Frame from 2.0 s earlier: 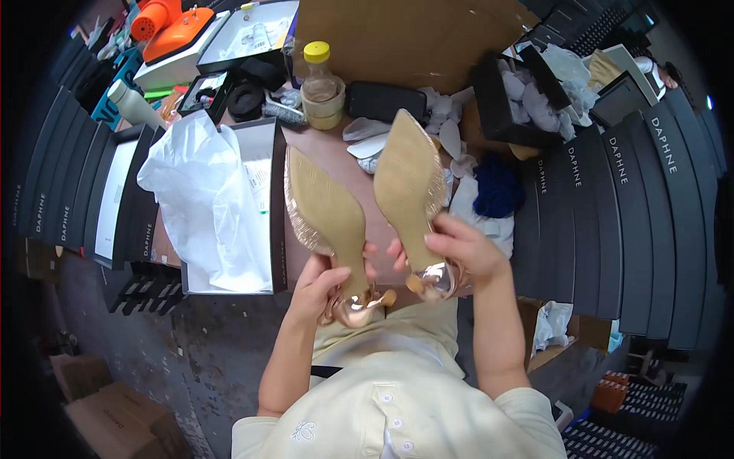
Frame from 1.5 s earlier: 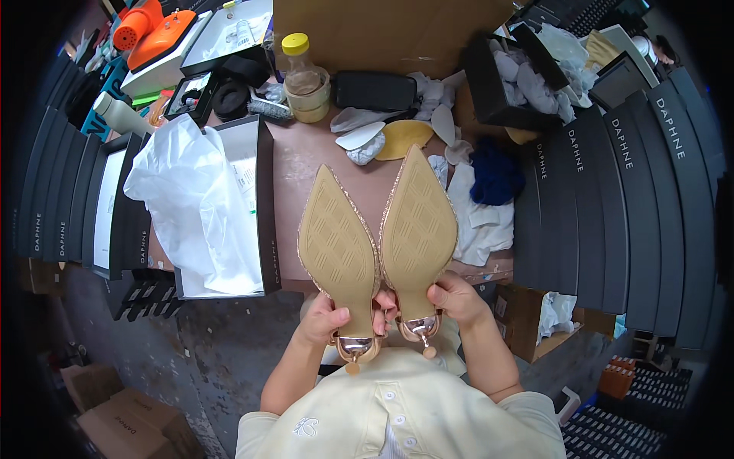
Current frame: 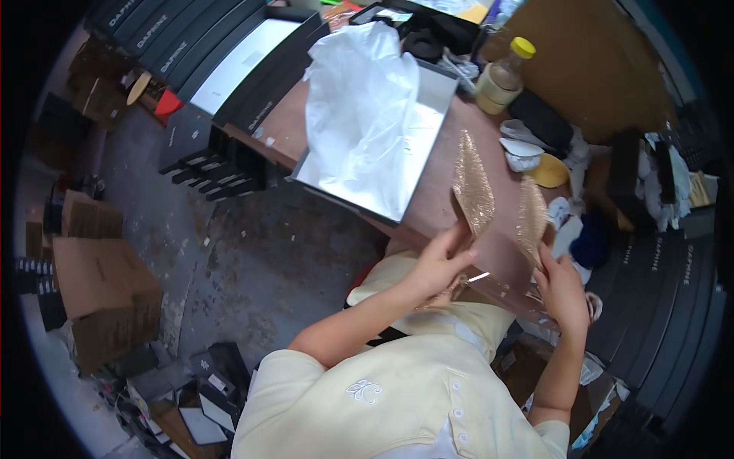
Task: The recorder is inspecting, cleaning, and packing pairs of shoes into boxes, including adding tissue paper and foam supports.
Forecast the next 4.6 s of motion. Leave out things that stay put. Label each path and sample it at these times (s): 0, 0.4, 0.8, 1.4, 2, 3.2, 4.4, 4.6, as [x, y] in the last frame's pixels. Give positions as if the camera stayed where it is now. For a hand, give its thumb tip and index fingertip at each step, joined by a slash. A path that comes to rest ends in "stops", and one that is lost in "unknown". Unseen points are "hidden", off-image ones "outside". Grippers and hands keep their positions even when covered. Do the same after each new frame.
gold glitter high-heeled shoe: [471, 209] [463, 208] [470, 198] [487, 196] [478, 207] [476, 212] [474, 202] [474, 202]
gold glitter high-heeled shoe: [533, 229] [520, 215] [550, 192] [550, 192] [550, 192] [550, 192] [550, 192] [534, 198]
white toe support insert: [520, 147] [520, 147] [520, 147] [484, 148] [478, 196] hidden hidden hidden
white tissue paper ball: [522, 162] [522, 162] [522, 162] [522, 162] [509, 156] [468, 192] [477, 181] [477, 181]
left hand: [474, 249]/[470, 219] [460, 224]/[462, 199] [451, 207]/[460, 203] [476, 223]/[481, 209] [474, 211]/[478, 174] [467, 210]/[466, 181] [520, 338]/[553, 297] [540, 290]/[551, 260]
right hand: [538, 272]/[541, 252] [517, 238]/[520, 229] [527, 223]/[532, 224] [497, 167]/[498, 163] [517, 171]/[506, 147] [474, 206]/[477, 187] [537, 243]/[530, 228] [525, 233]/[519, 220]

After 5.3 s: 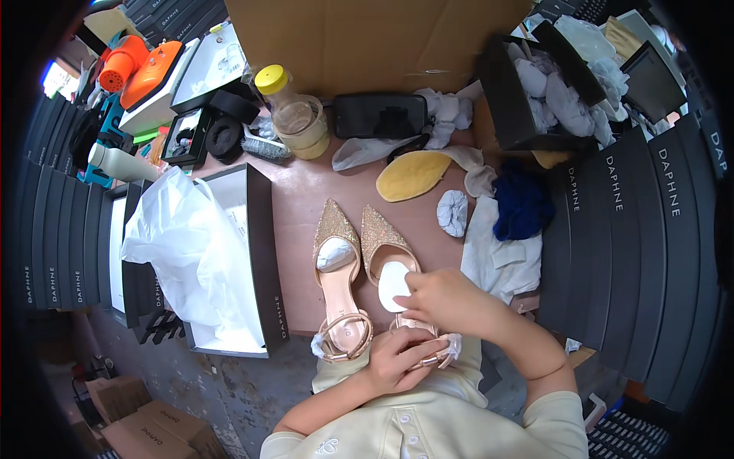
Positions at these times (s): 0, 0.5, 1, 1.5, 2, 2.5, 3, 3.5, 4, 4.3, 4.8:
gold glitter high-heeled shoe: [338, 281] [338, 281] [338, 281] [338, 281] [338, 281] [338, 281] [338, 277] [347, 316] [407, 327] [441, 306] [390, 341]
gold glitter high-heeled shoe: [392, 270] [399, 278] [405, 282] [403, 281] [442, 253] [452, 245] stops
white toe support insert: [393, 286] [391, 263] hidden hidden hidden hidden hidden hidden hidden hidden hidden
white tissue paper ball: [453, 213] [453, 213] [402, 262] [396, 261] [437, 235] [445, 222] stops
white fabric shoe bag: [183, 247] [183, 247] [183, 247] [183, 247] [183, 247] [183, 247] [140, 268] [151, 269] [139, 308] [175, 320] [301, 401]
left hand: [433, 359]/[444, 338] [431, 357]/[444, 337] [447, 352]/[460, 330] [454, 349]/[466, 326] [492, 321]/[496, 298] [138, 223]/[100, 214] [204, 347]/[206, 343] [134, 267]/[138, 259] [330, 392]/[332, 374] [193, 309]/[194, 292] [278, 408]/[297, 389]
right hand: [410, 313]/[402, 301] [437, 245]/[432, 217] [408, 261]/[409, 242] [420, 277]/[401, 252] [518, 200]/[506, 181] [396, 367]/[409, 326] [346, 339]/[347, 318] [491, 354]/[400, 343] [504, 356]/[436, 389] [545, 364]/[478, 373] [447, 378]/[386, 372]

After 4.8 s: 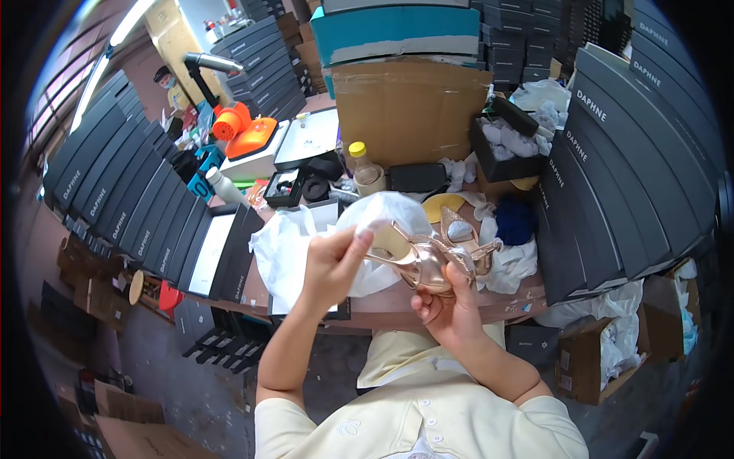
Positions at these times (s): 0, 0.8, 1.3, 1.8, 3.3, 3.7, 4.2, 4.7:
gold glitter high-heeled shoe: [463, 243] [463, 243] [463, 243] [463, 243] [463, 243] [464, 241] [465, 239] [467, 317]
white fabric shoe bag: [381, 224] [370, 191] [342, 247] [394, 313] [293, 276] [302, 286] stops
white fabric shoe bag: [281, 252] [281, 252] [281, 252] [281, 252] [201, 179] [345, 206] [370, 194] [434, 232]
left hand: [369, 232]/[374, 247] [317, 140]/[328, 148] [281, 244]/[300, 228] [410, 361]/[410, 344] [207, 219]/[208, 202] [370, 257]/[366, 257] [331, 208]/[340, 189] [397, 242]/[428, 211]
right hand: [453, 264]/[420, 267] [395, 154]/[394, 126] [379, 261]/[384, 244] [439, 300]/[438, 303] [298, 297]/[303, 288] [438, 224]/[444, 188] [471, 258]/[475, 257] [560, 307]/[553, 308]

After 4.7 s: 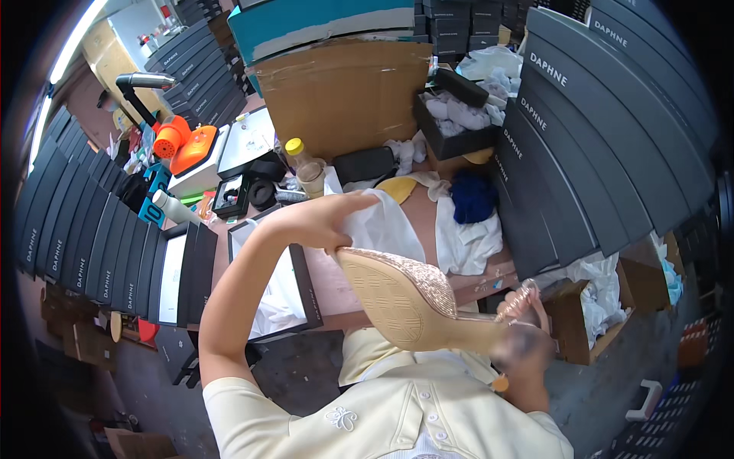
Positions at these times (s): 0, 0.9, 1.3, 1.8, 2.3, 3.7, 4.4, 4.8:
white fabric shoe bag: [378, 229] [385, 286] [337, 279] [320, 294] [374, 292] [267, 257] [248, 279] hidden
dark gray DAPHNE shoebox lid: [174, 278] [174, 278] [174, 278] [174, 278] [174, 278] [170, 276] [291, 267] [268, 276]
left hand: [341, 246]/[371, 206] [388, 337]/[381, 264] [282, 248]/[287, 212] [296, 231]/[289, 225] [342, 275]/[361, 246] [184, 298]/[178, 303] [245, 313]/[226, 290] [239, 299]/[242, 296]
right hand: [530, 289]/[522, 291] [396, 363]/[392, 313] [427, 314]/[423, 303] [348, 299]/[337, 252] [380, 284]/[378, 251] [278, 304]/[269, 291] [324, 245]/[310, 255] [279, 255]/[296, 236]

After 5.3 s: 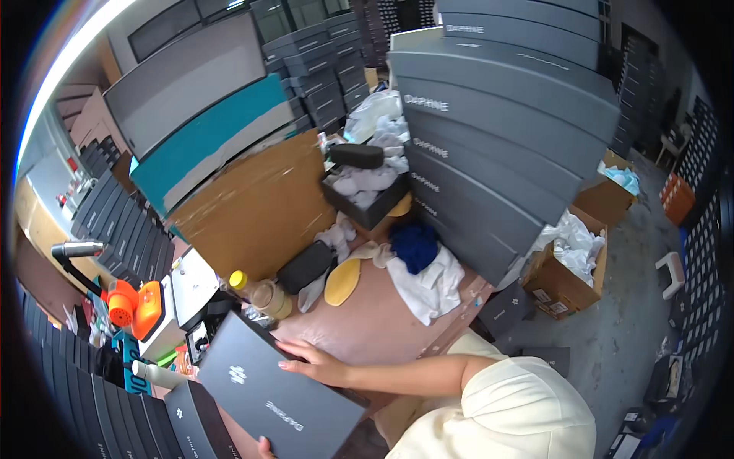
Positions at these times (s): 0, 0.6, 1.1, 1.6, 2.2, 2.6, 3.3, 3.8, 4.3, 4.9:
dark gray shoebox: [279, 399] [591, 76] hidden hidden hidden hidden hidden hidden hidden hidden
dark gray DAPHNE shoebox lid: [279, 392] outside hidden hidden hidden hidden hidden hidden hidden hidden
dark gray shoebox: [204, 422] [204, 422] [204, 422] [215, 436] [215, 426] [230, 430] [342, 393] [327, 387] stops
dark gray DAPHNE shoebox lid: [186, 422] [186, 422] [186, 422] [196, 441] [203, 427] [209, 434] [327, 394] [308, 381] [206, 406] [222, 410]
left hand: [252, 433]/[265, 413] [477, 16]/[435, 19] [493, 199]/[484, 143] outside [237, 457]/outside outside [314, 456]/[320, 453] [295, 434]/[307, 419] [262, 448]/[232, 441] [416, 382]/[396, 364]
right hand: [285, 372]/[277, 346] [627, 52]/[621, 26] [631, 186]/[639, 164] [383, 407]/[373, 405] [381, 422]/[369, 418] [395, 412]/[385, 407] [377, 379]/[367, 352] [391, 365]/[373, 360] [362, 392]/[337, 373] [313, 380]/[299, 365]

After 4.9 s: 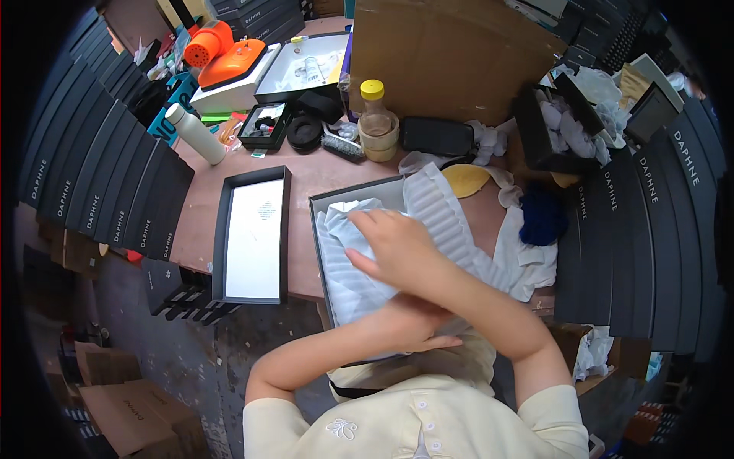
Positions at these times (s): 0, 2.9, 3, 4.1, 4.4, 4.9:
dark gray shoebox: [367, 270] [320, 243] stops
white ribbed foam sheet: [442, 224] [325, 245] [318, 247] [244, 268] stops
white fabric shoe bag: [350, 224] [249, 261] [240, 292] [241, 207] [265, 214] hidden
white fabric shoe bag: hidden hidden hidden [300, 259] [358, 235] [380, 240]
left hand: [447, 337]/[448, 305] [260, 293]/[237, 274] [253, 304]/[229, 285] [257, 250]/[248, 240] [306, 287]/[297, 271] [298, 186]/[329, 163]
right hand: [365, 249]/[367, 221] [354, 289]/[358, 239] [358, 262]/[360, 230] [322, 289]/[326, 281] [419, 283]/[415, 262] [507, 285]/[522, 267]

